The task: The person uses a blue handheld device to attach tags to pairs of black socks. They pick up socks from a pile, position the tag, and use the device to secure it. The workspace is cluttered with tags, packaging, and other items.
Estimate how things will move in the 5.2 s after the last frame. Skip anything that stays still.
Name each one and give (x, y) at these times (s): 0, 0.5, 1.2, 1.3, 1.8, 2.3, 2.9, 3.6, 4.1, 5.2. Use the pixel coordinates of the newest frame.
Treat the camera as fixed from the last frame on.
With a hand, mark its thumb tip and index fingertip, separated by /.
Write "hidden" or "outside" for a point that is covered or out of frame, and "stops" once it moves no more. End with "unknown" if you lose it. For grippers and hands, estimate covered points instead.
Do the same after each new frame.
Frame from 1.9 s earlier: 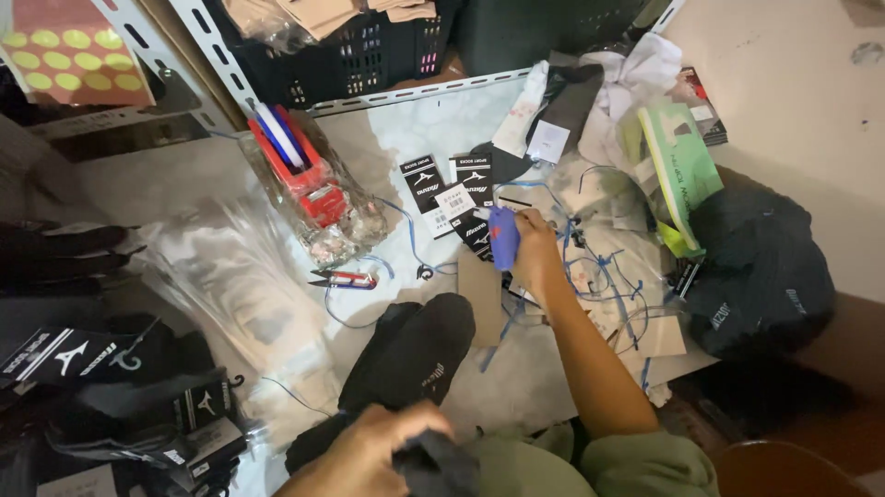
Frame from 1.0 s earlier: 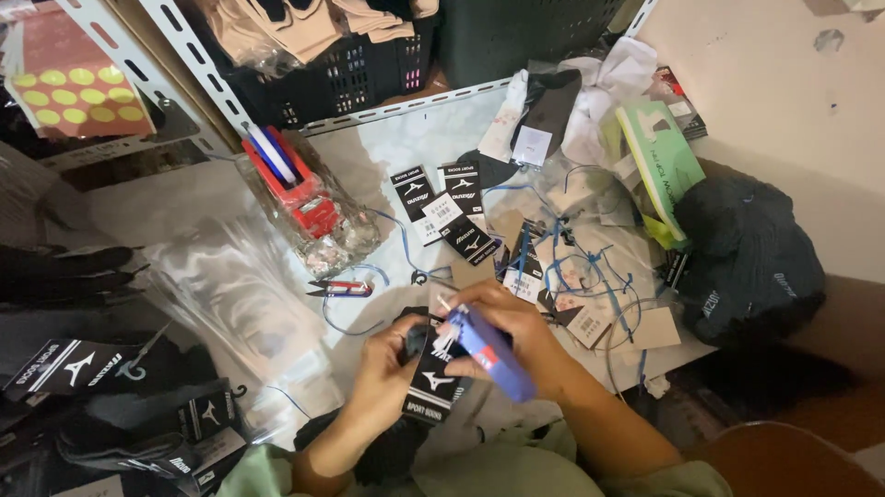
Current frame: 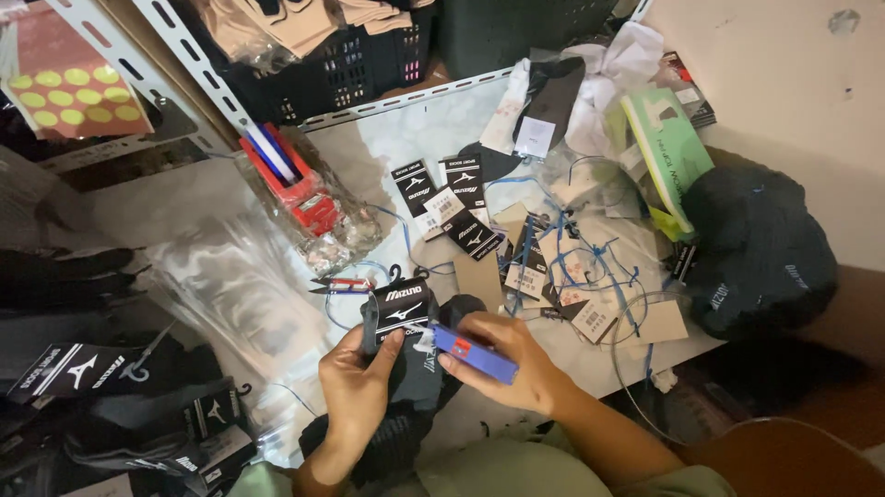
blue tagging gun: (473, 355) (471, 343) (473, 352) (474, 352) (469, 353) (477, 334) (483, 346) (496, 343) (447, 349) (448, 345)
pair of black socks: (409, 366) (417, 366) (426, 367) (429, 365) (422, 371) (434, 362) (437, 361) (423, 362) hidden (407, 342)
black Mizuno hang tag: (402, 309) (424, 303) (421, 314) (421, 314) (414, 310) (417, 305) (425, 300) (393, 314) hidden hidden
short white fastener strip: (426, 340) (428, 330) (423, 334) (423, 335) (419, 338) (427, 328) (438, 319) (451, 331) (435, 327) (473, 340)
left hand: (398, 332)/(399, 328) (421, 349)/(413, 333) (422, 352)/(432, 325) (422, 349)/(432, 322) (415, 346)/(423, 321) (414, 337)/(423, 318) (429, 335)/(432, 314) (385, 332)/(395, 324) (470, 376)/(449, 387) (462, 375)/(441, 378)
right hand: (440, 358)/(462, 353) (440, 349)/(465, 356) (455, 337)/(453, 376) (459, 338)/(455, 371) (442, 374)/(449, 344) (451, 358)/(469, 343) (452, 353)/(466, 366) (487, 344)/(474, 328) (467, 331)/(454, 308) (444, 337)/(456, 327)

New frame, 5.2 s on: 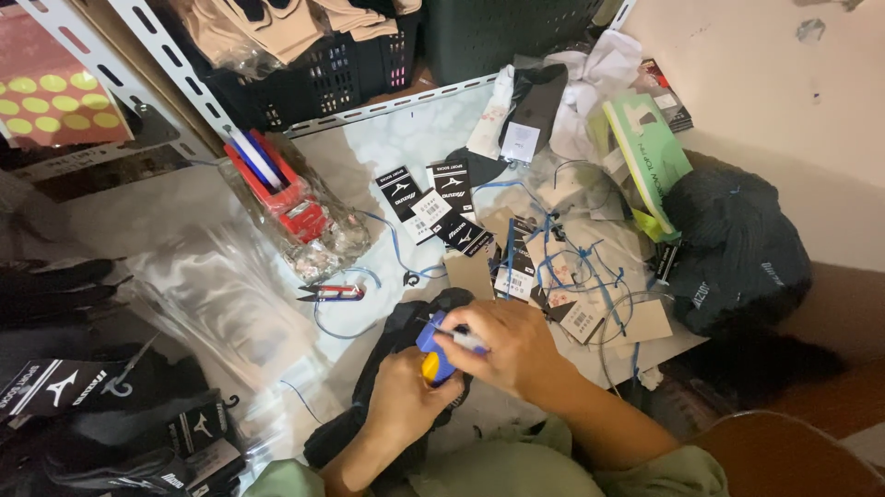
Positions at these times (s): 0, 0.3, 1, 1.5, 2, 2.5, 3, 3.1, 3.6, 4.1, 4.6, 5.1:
blue tagging gun: (440, 347) (445, 348) (458, 342) (430, 341) (422, 337) (421, 339) (423, 337) (423, 337) (423, 337) (434, 338) (432, 352) (430, 353)
short white fastener strip: (465, 340) (472, 337) (523, 308) hidden hidden hidden hidden hidden hidden hidden hidden hidden
long white fastener strip: hidden hidden hidden hidden hidden hidden hidden hidden (655, 105) (547, 175) (478, 319) (445, 329)
green fastener box: (649, 152) (649, 152) (649, 152) (649, 152) (649, 152) (663, 106) (664, 106) (663, 107) (661, 108) (649, 153) stops
left hand: (454, 375)/(433, 379) (458, 375)/(439, 366) (463, 369)/(442, 373) (453, 369)/(442, 375) (445, 364)/(432, 368) (443, 364)/(431, 364) (445, 365)/(429, 365) (445, 364)/(433, 361) (445, 362)/(433, 363) (454, 359)/(438, 347) (450, 358)/(431, 354) (445, 365)/(425, 353)
right hand: (436, 338)/(448, 327) (462, 342)/(460, 338) (485, 312)/(498, 319) (581, 218)/(580, 223) (633, 196)/(626, 198) (647, 136)/(659, 140) (632, 153)/(636, 139) (639, 146)/(640, 141) (634, 145)/(634, 148) (534, 188)/(532, 192) (450, 328)/(445, 315) (438, 372)/(437, 336)

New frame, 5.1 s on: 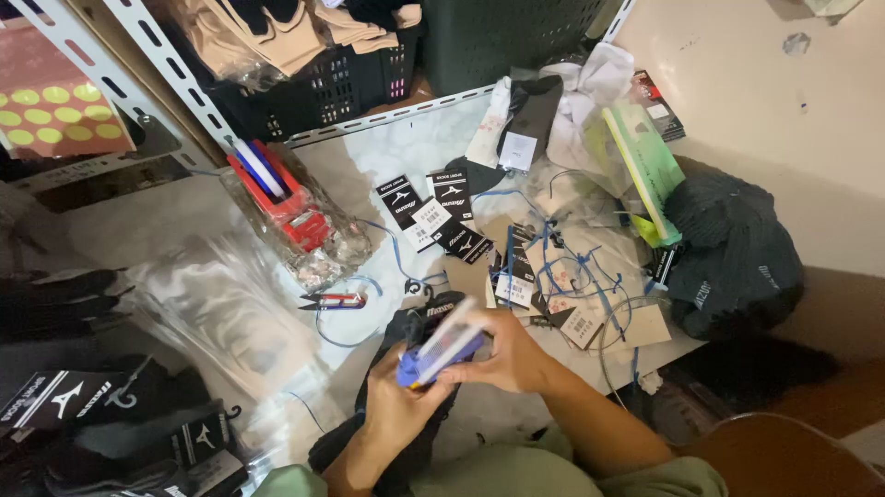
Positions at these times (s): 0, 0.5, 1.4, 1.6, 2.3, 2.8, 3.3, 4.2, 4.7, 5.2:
blue tagging gun: (436, 359) (499, 348) (457, 357) (461, 346) (529, 241) (471, 223) (523, 338) (485, 355) (463, 350) (467, 344)
pair of black socks: (401, 338) (423, 369) (419, 383) (423, 372) (408, 438) stops
pair of black socks: (455, 309) (455, 309) (455, 309) (455, 309) (455, 309) (441, 353) (437, 357) (405, 357) (414, 364) (421, 365)
black Mizuno hang tag: (437, 312) (412, 320) (414, 317) (414, 317) (388, 470) (388, 470) (388, 470) hidden hidden hidden
black Mizuno hang tag: (460, 240) (460, 240) (460, 240) (460, 240) (460, 240) (454, 236) (480, 344) (386, 317) (401, 315) (389, 316)
long white fastener strip: (449, 335) (455, 323) (408, 353) (409, 339) (490, 204) (453, 194) (466, 338) (407, 337) (406, 329) (417, 322)
left hand: (449, 372)/(429, 359) (404, 340)/(376, 336) (425, 348)/(420, 335) (419, 348)/(414, 330) (366, 357)/(402, 378) (416, 376)/(411, 364) (453, 351)/(460, 324) (393, 332)/(382, 352) (406, 352)/(400, 338) (418, 348)/(415, 334)
right hand: (444, 378)/(443, 342) (464, 366)/(464, 368) (433, 361)/(444, 359) (441, 348)/(453, 369) (499, 257)/(509, 257) (466, 230)/(467, 208) (488, 333)/(481, 314) (460, 360)/(468, 340) (440, 353)/(462, 352) (452, 344)/(451, 369)

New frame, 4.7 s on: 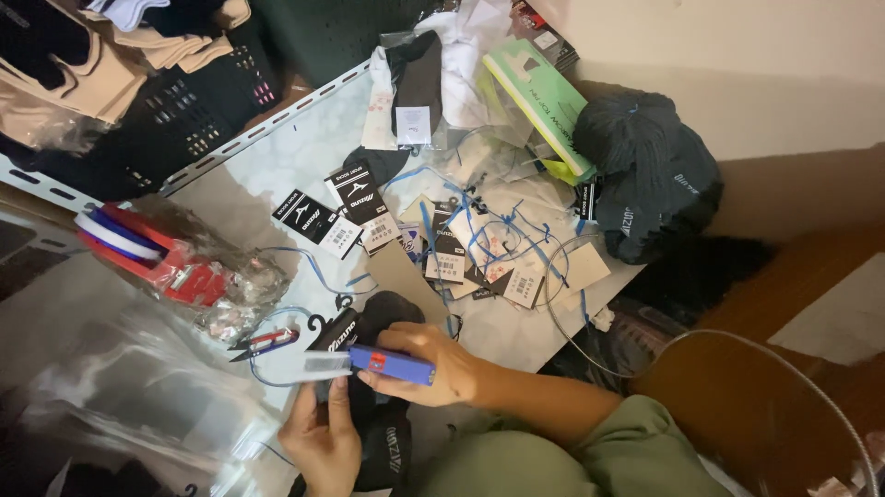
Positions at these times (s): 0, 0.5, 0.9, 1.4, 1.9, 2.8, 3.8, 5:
blue tagging gun: (391, 364) (397, 354) (419, 341) (416, 266) (427, 248) (436, 258) (335, 207) (408, 338)
pair of black socks: (357, 387) (357, 390) (362, 387) (374, 444) (331, 485) (358, 482) stops
pair of black socks: (393, 312) (393, 312) (393, 312) (393, 312) (309, 381) (323, 375) (291, 404) (352, 407)
black Mizuno hang tag: (339, 335) (324, 342) (345, 346) (344, 492) (344, 492) (344, 492) (344, 492) hidden
black Mizuno hang tag: (312, 221) (312, 221) (312, 221) (312, 221) (312, 221) (312, 221) (312, 223) (346, 360)
long white fastener strip: (322, 364) (338, 350) (336, 362) (407, 237) (391, 234) hidden hidden (337, 327)
left hand: (339, 382)/(330, 369) (343, 379)/(334, 365) (326, 385)/(279, 358) (386, 380)/(350, 362) (299, 403)/(288, 392) (308, 392)/(302, 392) (330, 380)/(320, 357) (344, 372)/(339, 374)
right hand: (366, 376)/(392, 366) (377, 362)/(390, 383) (408, 350)/(425, 366) (417, 290)/(425, 267) (441, 261)/(446, 251) (451, 263)/(449, 239) (339, 228)/(340, 210) (370, 367)/(375, 331)

